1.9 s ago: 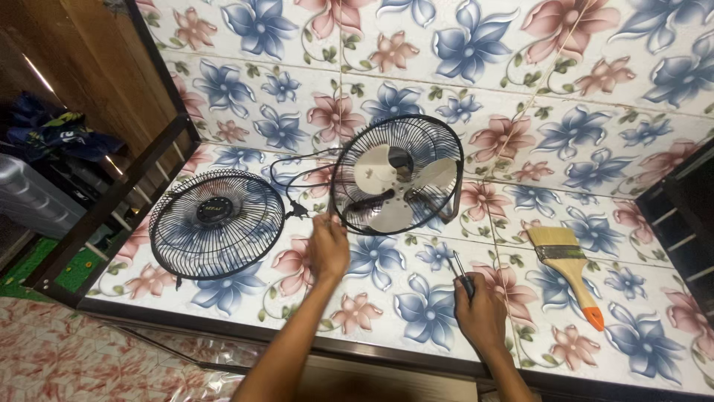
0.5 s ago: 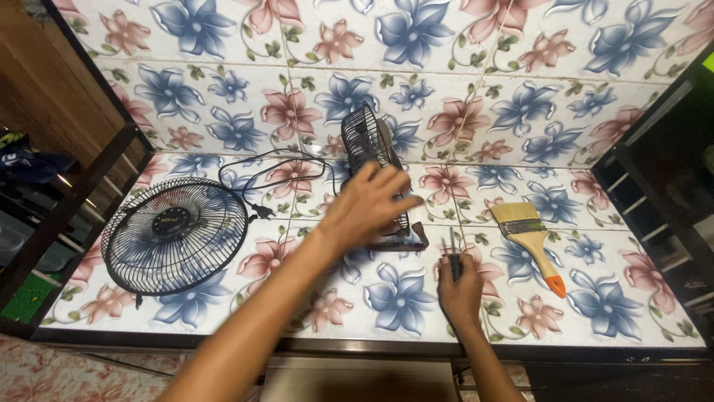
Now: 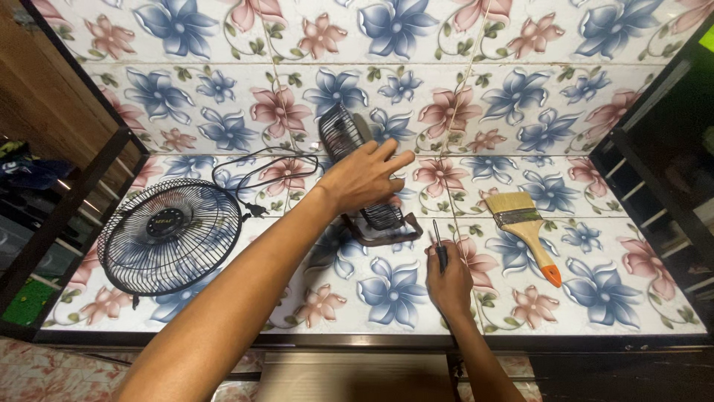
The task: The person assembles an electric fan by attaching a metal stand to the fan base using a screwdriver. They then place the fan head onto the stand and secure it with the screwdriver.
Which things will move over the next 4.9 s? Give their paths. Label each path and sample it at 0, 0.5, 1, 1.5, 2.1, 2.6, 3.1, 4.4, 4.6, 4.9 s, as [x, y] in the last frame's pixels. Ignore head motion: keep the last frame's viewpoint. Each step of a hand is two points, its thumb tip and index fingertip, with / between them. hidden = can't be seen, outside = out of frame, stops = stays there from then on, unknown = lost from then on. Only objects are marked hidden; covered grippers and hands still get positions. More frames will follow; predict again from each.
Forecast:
black desk fan body with blades and stand: [363, 173] [367, 169] [369, 165] [373, 161] stops
black-handled screwdriver: [440, 248] [446, 248] [442, 211] [448, 213] [469, 189] [453, 197] [443, 201] [450, 188] stops
left hand: [394, 202]/[389, 185] [416, 181]/[402, 168] [424, 173]/[411, 160] [428, 169]/[414, 155] [428, 172]/[412, 159] [430, 166]/[413, 153] [429, 162]/[412, 148] stops
right hand: [432, 249]/[436, 246] [435, 246]/[436, 245] [433, 218]/[440, 193] [435, 215]/[442, 198] [454, 188]/[455, 186] [439, 192]/[442, 202] [431, 195]/[434, 198] [440, 187]/[435, 201] stops

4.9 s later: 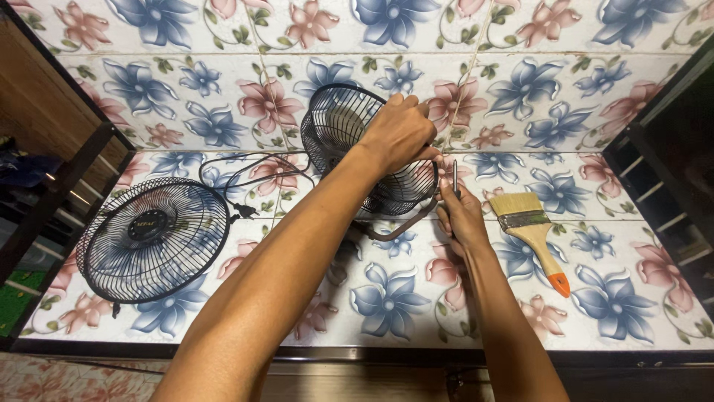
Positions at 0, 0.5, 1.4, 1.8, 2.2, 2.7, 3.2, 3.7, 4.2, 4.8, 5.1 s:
black-handled screwdriver: [456, 183] [455, 182] [466, 184] [461, 201] [463, 198] [467, 182] [462, 190] [462, 191] [461, 193] [442, 206] [448, 210]
right hand: [445, 182]/[439, 198] [445, 174]/[432, 181] [451, 186]/[448, 182] [458, 188]/[451, 191] [456, 188]/[451, 187] [455, 180]/[451, 180] [447, 183]/[445, 188] [444, 186]/[445, 191] [442, 188]/[444, 195] [433, 202]/[437, 195] [435, 208]/[441, 196]

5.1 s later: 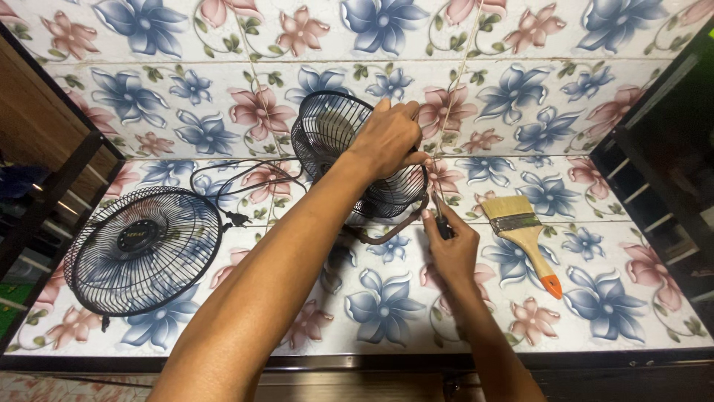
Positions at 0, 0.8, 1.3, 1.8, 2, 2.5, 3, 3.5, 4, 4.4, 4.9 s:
black-handled screwdriver: [440, 217] [464, 221] [463, 216] [458, 215] [458, 217] [455, 215] [456, 208] [464, 210] [462, 212] [468, 209] [466, 207]
left hand: [424, 162]/[407, 147] [433, 163]/[424, 140] [360, 224]/[311, 189] [353, 236]/[332, 209] [351, 231]/[324, 208] [358, 228]/[325, 206] [358, 227]/[326, 206] [358, 228]/[328, 209] [359, 228]/[329, 209] [360, 227]/[325, 201] [381, 203]/[418, 133]
right hand: [427, 215]/[433, 203] [456, 225]/[457, 208] [456, 220]/[457, 205] [456, 224]/[455, 209] [454, 224]/[454, 209] [454, 225]/[454, 209] [457, 213]/[462, 208] [461, 215]/[472, 212] [464, 212]/[472, 215] [466, 220]/[476, 212] [465, 218]/[470, 202]

